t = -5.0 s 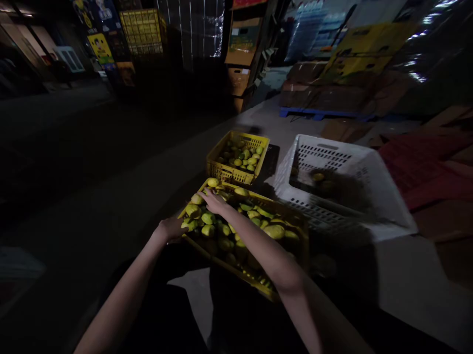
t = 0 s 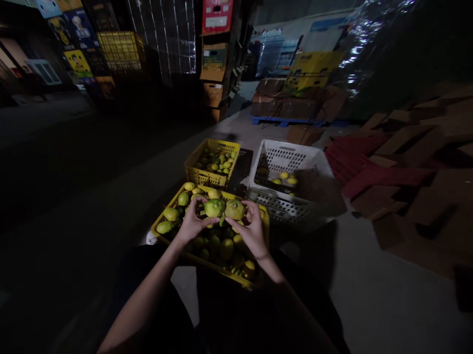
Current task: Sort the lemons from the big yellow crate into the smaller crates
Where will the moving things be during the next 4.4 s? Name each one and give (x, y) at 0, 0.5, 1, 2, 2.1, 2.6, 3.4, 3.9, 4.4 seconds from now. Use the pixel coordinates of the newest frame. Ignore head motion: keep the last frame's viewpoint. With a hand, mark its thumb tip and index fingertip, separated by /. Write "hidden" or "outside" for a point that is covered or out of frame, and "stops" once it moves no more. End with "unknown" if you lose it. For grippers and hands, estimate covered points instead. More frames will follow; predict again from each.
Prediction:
green lemon: (214, 208) (213, 208) (212, 210) (209, 218) (208, 218) (204, 206) (211, 209) (208, 206) (199, 209)
dull yellow-green lemon: (234, 210) (233, 209) (232, 210) (226, 218) (226, 218) (229, 211) (234, 209) (229, 209) (240, 217)
left hand: (220, 218)/(206, 202) (206, 205)/(207, 203) (210, 208)/(210, 207) (206, 201)/(216, 218) (202, 202)/(217, 226) (215, 215)/(201, 199) (209, 213)/(208, 203) (201, 201)/(208, 196) (196, 198)/(205, 196)
right hand: (226, 218)/(241, 203) (243, 209)/(242, 207) (238, 212)/(238, 208) (229, 210)/(223, 218) (229, 208)/(222, 220) (222, 217)/(232, 204) (233, 217)/(238, 202) (237, 213)/(240, 210) (246, 202)/(231, 208)

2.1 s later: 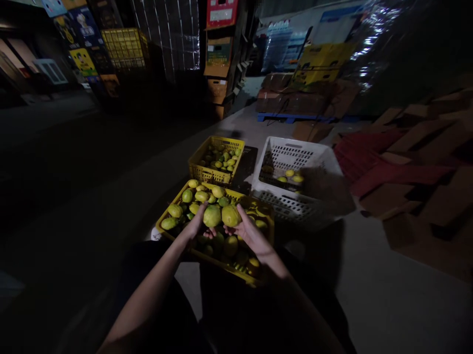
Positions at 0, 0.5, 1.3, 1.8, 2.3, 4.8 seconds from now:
green lemon: (212, 215) (209, 203) (216, 206) (212, 203) (203, 206) (193, 211)
dull yellow-green lemon: (231, 215) (234, 208) (238, 206) (234, 206) (245, 214) (214, 150)
left hand: (206, 199)/(222, 223) (219, 212)/(205, 196) (213, 209)/(213, 199) (205, 198)/(212, 193) (201, 195)/(210, 193) (187, 204)/(192, 194)
right hand: (234, 205)/(226, 217) (227, 214)/(237, 201) (238, 214)/(243, 199) (242, 210)/(245, 207) (251, 199)/(236, 205) (225, 165)/(220, 166)

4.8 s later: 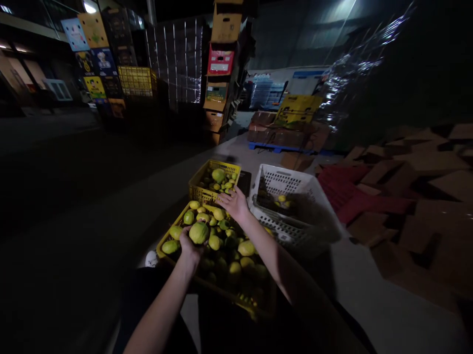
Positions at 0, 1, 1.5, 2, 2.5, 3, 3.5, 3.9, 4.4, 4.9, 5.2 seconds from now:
green lemon: (199, 233) (273, 228) hidden hidden hidden hidden hidden hidden hidden hidden hidden
long yellow-green lemon: hidden hidden hidden hidden hidden (254, 216) (282, 245) (276, 252) (264, 250) (256, 246) (252, 244)
left hand: (194, 225)/(198, 215) (275, 204)/(284, 210) (216, 240)/(216, 241) (199, 261)/(195, 262) (191, 258)/(187, 259) (196, 245)/(189, 245) (198, 248)/(191, 244) (208, 253)/(199, 246) (213, 263)/(205, 254) (230, 241)/(221, 240) (247, 244)/(241, 240)
right hand: (229, 189)/(224, 189) (220, 317)/(230, 319) (234, 288)/(233, 287) (243, 247)/(240, 243) (238, 228)/(234, 228) (253, 214)/(255, 215) (279, 232)/(279, 231) (272, 237)/(273, 236) (260, 234)/(261, 235) (252, 231)/(252, 234) (252, 228)/(251, 231)

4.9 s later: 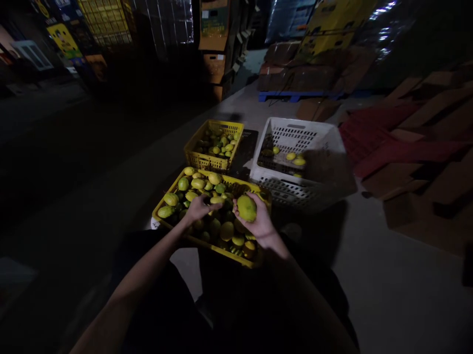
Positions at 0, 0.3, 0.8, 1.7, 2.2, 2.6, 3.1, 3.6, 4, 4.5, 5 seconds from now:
long yellow-green lemon: (247, 207) (239, 207) (238, 209) (238, 195) (227, 205) (231, 196) (234, 193) (233, 193) (232, 194) (229, 199) (237, 204)
small yellow-green lemon: hidden (222, 204) (220, 206) (206, 200) (208, 195) (211, 188) (215, 190) (214, 192) (213, 191) stops
left hand: (221, 205)/(214, 204) (232, 207)/(230, 203) (226, 209)/(225, 203) (203, 186)/(215, 192) (205, 183)/(207, 191) (211, 185)/(213, 185) (220, 199)/(216, 182) (219, 201)/(214, 180) (219, 199)/(213, 183) (208, 186)/(212, 188) (205, 188)/(212, 186)
right hand: (245, 193)/(243, 197) (241, 190)/(240, 194) (239, 203)/(238, 201) (242, 189)/(240, 189) (229, 192)/(223, 198) (226, 197)/(232, 185) (224, 201)/(238, 184) (224, 203)/(237, 184) (225, 203)/(237, 184) (235, 191)/(230, 194) (235, 191)/(233, 196)

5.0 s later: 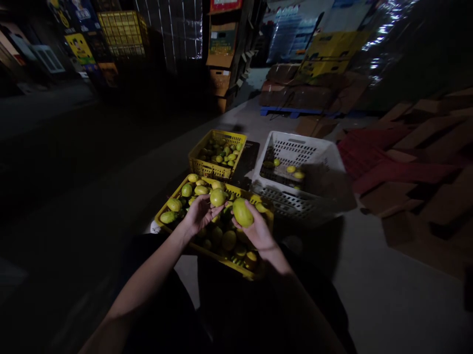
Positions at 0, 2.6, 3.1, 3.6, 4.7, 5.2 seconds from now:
long yellow-green lemon: (243, 212) (243, 235) (284, 195) hidden hidden hidden
left hand: (212, 195)/(219, 193) (194, 198)/(195, 202) (178, 207)/(178, 205) (171, 208)/(169, 201) (216, 215)/(215, 213) (209, 237)/(211, 224)
right hand: (243, 199)/(240, 204) (240, 218)/(238, 223) (295, 205)/(291, 206) (288, 219)/(281, 216) (249, 205)/(248, 205) (256, 204)/(259, 206)

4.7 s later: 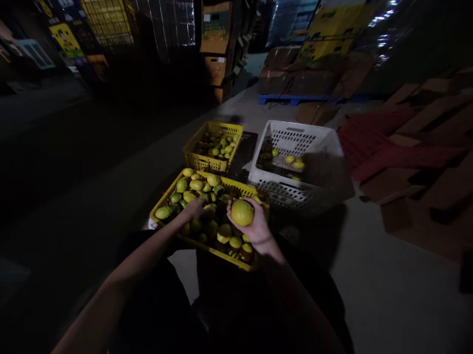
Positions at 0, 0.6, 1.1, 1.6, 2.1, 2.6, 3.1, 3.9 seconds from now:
large yellow lemon: (242, 212) (246, 209) (248, 209) (249, 208) (245, 201) (238, 200) (233, 208) (234, 204)
small pale yellow lemon: hidden hidden (203, 208) (225, 201) (225, 197) (220, 194) (215, 197) (215, 200)
left hand: (210, 209)/(210, 207) (205, 231)/(206, 218) (204, 220)/(204, 202) (231, 215)/(221, 189) (225, 208)/(223, 189) (217, 199)/(218, 193) (225, 198)/(223, 198) (211, 191)/(225, 196)
right hand: (241, 198)/(239, 198) (249, 197)/(251, 199) (250, 194)/(250, 197) (256, 190)/(250, 192) (252, 188)/(246, 191) (245, 188)/(243, 189) (234, 193)/(232, 195) (236, 190)/(230, 195)

